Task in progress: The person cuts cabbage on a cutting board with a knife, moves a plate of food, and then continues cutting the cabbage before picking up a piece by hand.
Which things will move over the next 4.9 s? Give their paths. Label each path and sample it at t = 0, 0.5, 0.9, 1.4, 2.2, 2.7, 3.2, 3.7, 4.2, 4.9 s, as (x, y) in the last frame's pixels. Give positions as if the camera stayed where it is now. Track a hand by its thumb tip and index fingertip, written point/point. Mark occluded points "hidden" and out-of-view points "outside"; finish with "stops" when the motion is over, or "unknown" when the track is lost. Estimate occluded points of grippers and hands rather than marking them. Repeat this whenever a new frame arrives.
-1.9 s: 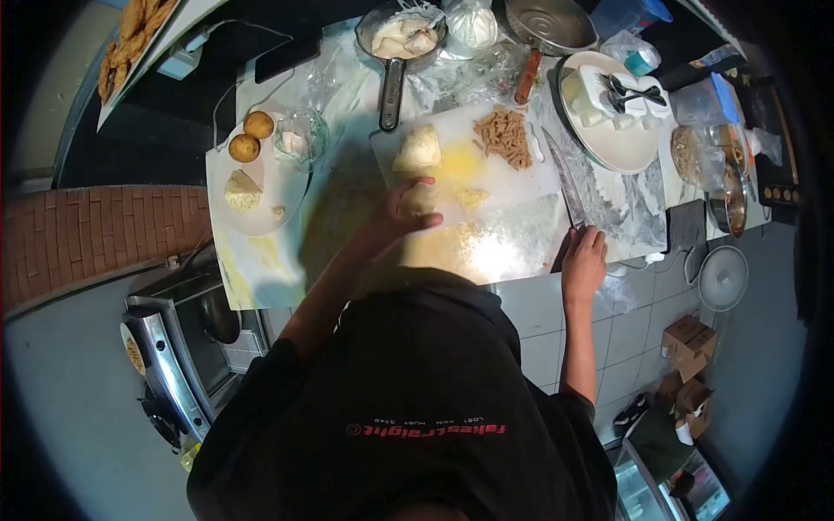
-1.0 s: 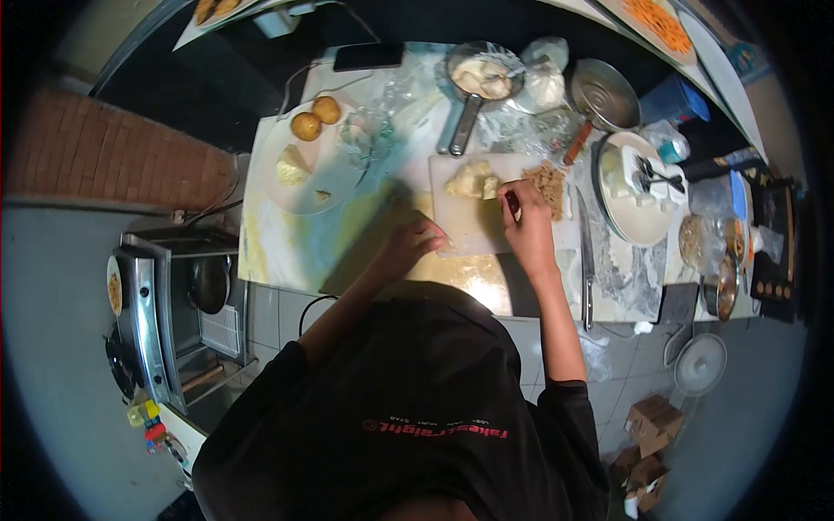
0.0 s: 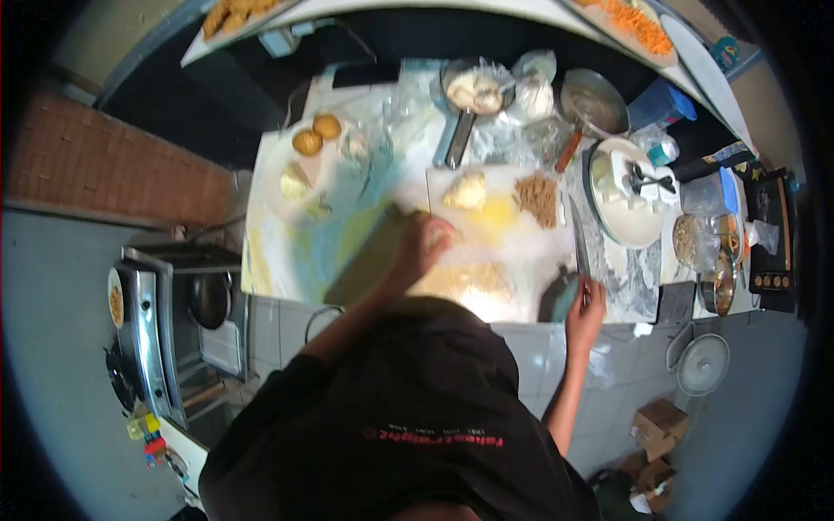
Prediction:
long kitchen knife with black handle: (581, 254) (576, 269) (577, 254) (581, 255) (512, 265) (504, 274) (505, 271) (515, 271) (515, 273) (513, 280)
pale cabbage chunk: (439, 233) (459, 230) (474, 227) (492, 225) (492, 230) (488, 231) (486, 232) (493, 232) (491, 229) (482, 232)
left hand: (445, 239)/(446, 227) (470, 224)/(493, 230) (473, 232)/(470, 230) (489, 228)/(487, 220) (486, 226)/(490, 221) (486, 222)/(482, 221) (482, 246)/(488, 233) (476, 246)/(490, 231) (491, 237)/(488, 232) (491, 233)/(493, 225)
right hand: (580, 289)/(580, 277) (604, 308)/(615, 309) (568, 293)/(593, 285) (583, 287)/(593, 281) (517, 304)/(516, 308) (513, 315)/(515, 319) (514, 314)/(518, 315) (522, 321)/(531, 311) (522, 322)/(527, 302) (522, 326)/(527, 305)

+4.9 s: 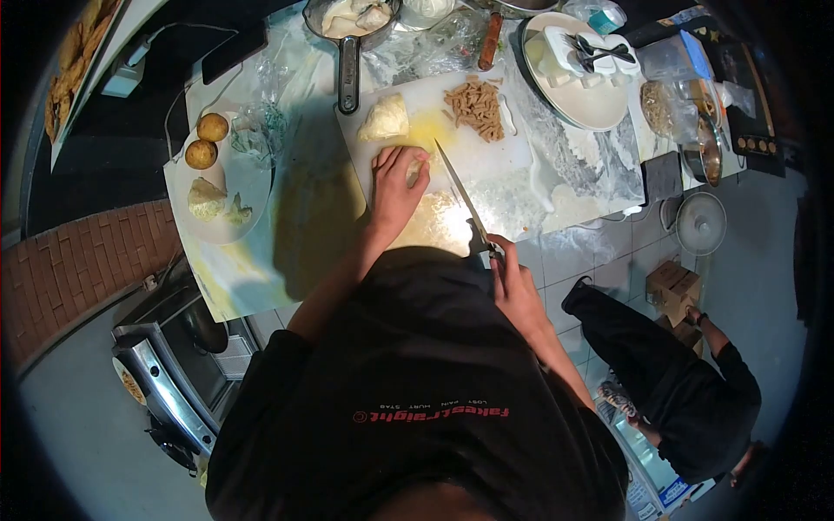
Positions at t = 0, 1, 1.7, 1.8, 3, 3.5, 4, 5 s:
pale cabbage chunk: (414, 169) (423, 163) (427, 163) (428, 163) (426, 163) hidden hidden (432, 162)
right hand: (495, 263)/(493, 237) (490, 264)/(488, 240) (490, 254)/(500, 256) (489, 253)/(500, 254) (488, 254)/(499, 255) (485, 243)/(496, 243) (484, 246)/(492, 246) (497, 264)/(501, 264)

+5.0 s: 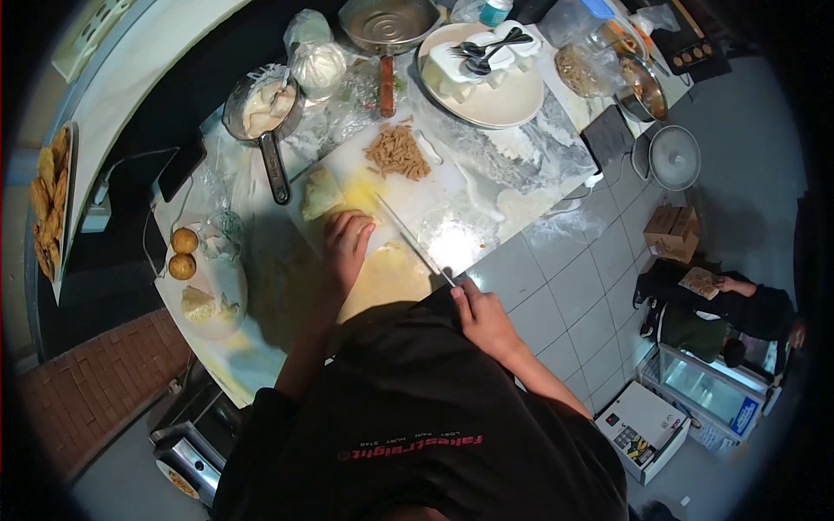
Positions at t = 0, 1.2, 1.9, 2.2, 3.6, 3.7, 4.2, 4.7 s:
long kitchen knife with black handle: (420, 247) (423, 261) (414, 252) (409, 252) (441, 246) (421, 254) (401, 255) (407, 258)
pale cabbage chunk: (369, 220) (367, 225) (367, 224) (361, 226) (357, 233) (357, 231) (358, 229) (365, 226)
right hand: (455, 291)/(462, 289) (447, 305)/(457, 297) (449, 290)/(454, 291) (446, 289)/(451, 290) (472, 291)/(473, 308) (452, 294)/(459, 305) (435, 294)/(444, 299) (432, 295)/(445, 299)

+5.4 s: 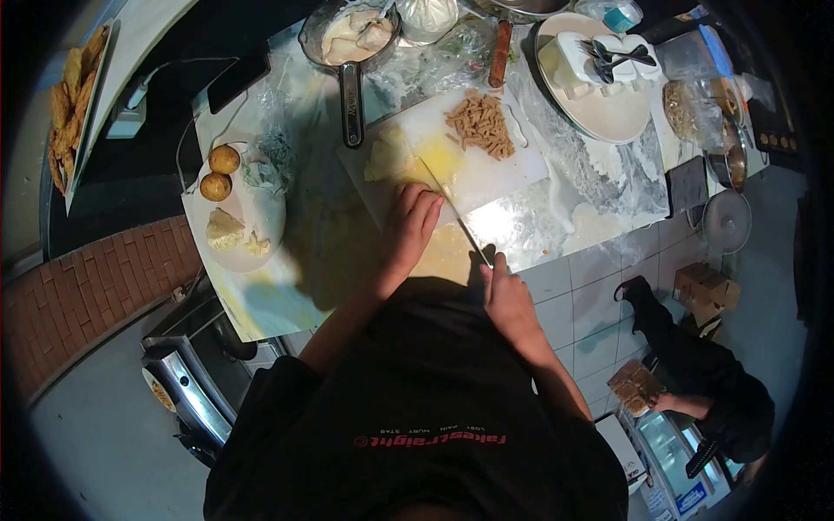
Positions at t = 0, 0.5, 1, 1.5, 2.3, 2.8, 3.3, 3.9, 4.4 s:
long kitchen knife with black handle: (463, 224) (461, 218) (464, 214) (459, 220) (459, 222) (477, 235) (480, 209) (464, 221) (461, 221)
right hand: (486, 269)/(498, 267) (489, 257)/(499, 253) (488, 264)/(497, 265) (483, 267)/(493, 267) (483, 265)/(498, 263) (499, 276)/(505, 275) (499, 256)/(507, 259) (487, 264)/(492, 264) (479, 266)/(491, 268)

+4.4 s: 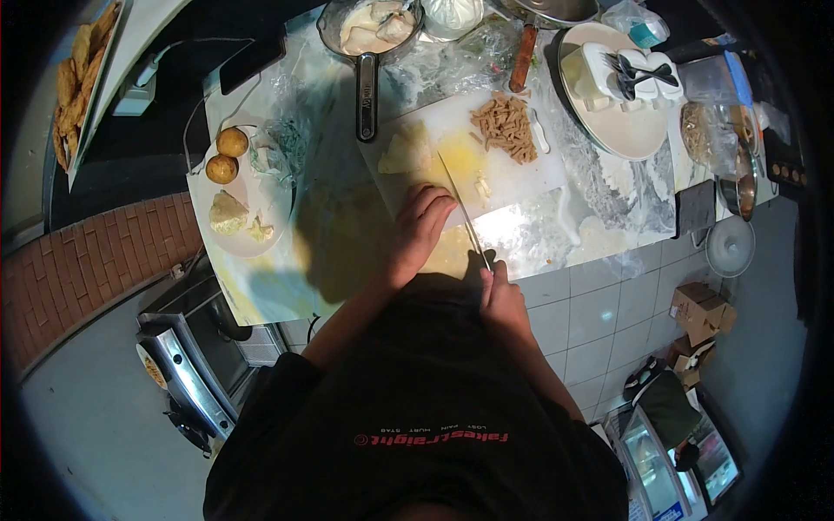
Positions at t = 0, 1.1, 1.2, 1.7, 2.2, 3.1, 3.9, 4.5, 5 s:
long kitchen knife with black handle: (469, 223) (473, 210) (473, 213) (474, 209) (496, 194) (552, 152) (540, 144) stops
pale cabbage chunk: (451, 199) hidden hidden hidden (454, 200) (418, 215) stops
plate of fried fritters: (85, 83) (85, 83) (85, 83) (85, 83) (85, 83) (85, 83) (85, 83) (81, 93) (73, 106)
left hand: (452, 206)/(453, 202) (456, 203)/(458, 196) (455, 202)/(457, 196) (453, 202)/(454, 198) (461, 210)/(454, 192) (291, 299)/(270, 307) (61, 194)/(71, 185) (62, 153)/(72, 165) (65, 256)/(81, 260)
right hand: (483, 270)/(495, 273) (487, 248)/(500, 249) (488, 254)/(502, 254) (489, 246)/(500, 242) (513, 249)/(520, 248) (572, 195)/(586, 187) outside (113, 20)/(129, 14) (89, 58)/(88, 54)

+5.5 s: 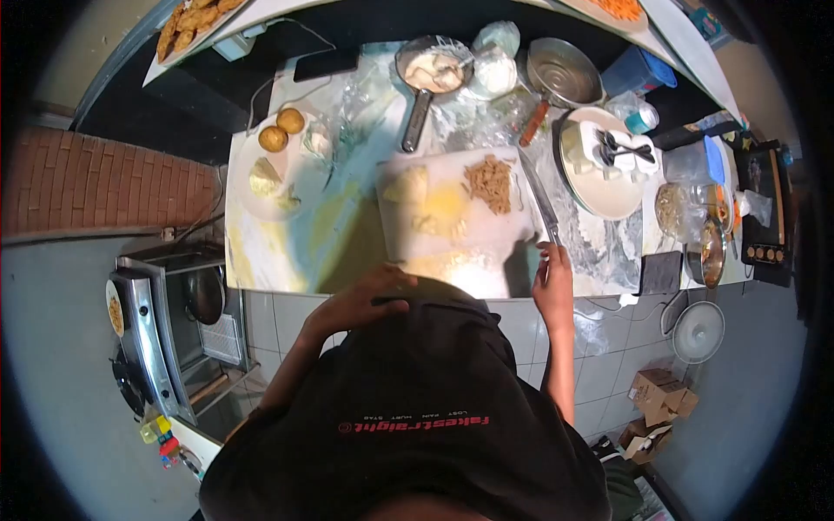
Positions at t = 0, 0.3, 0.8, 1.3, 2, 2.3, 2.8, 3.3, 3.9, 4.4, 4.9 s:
long kitchen knife with black handle: (546, 212) (551, 217) (561, 242) (495, 273) (481, 270) (483, 263) (484, 268) (481, 264) (479, 261) stops
pale cabbage chunk: (426, 225) (426, 225) (435, 227) (447, 221) (454, 228) stops
left hand: (401, 300)/(403, 281) (440, 294)/(435, 280) (468, 244)/(462, 224) (458, 224)/(468, 211) (458, 243)/(469, 223) (461, 240)/(467, 225) (467, 235)/(463, 224) (465, 235)/(464, 220) (458, 235)/(465, 225) stops
right hand: (544, 266)/(539, 246) (557, 246)/(572, 238) (571, 285)/(575, 279) (518, 318)/(516, 322) (496, 310)/(493, 315) (498, 301)/(493, 308) (497, 315)/(497, 315) (496, 310)/(495, 311) (492, 309)/(494, 309) (489, 308)/(490, 305) (490, 301)/(499, 300)

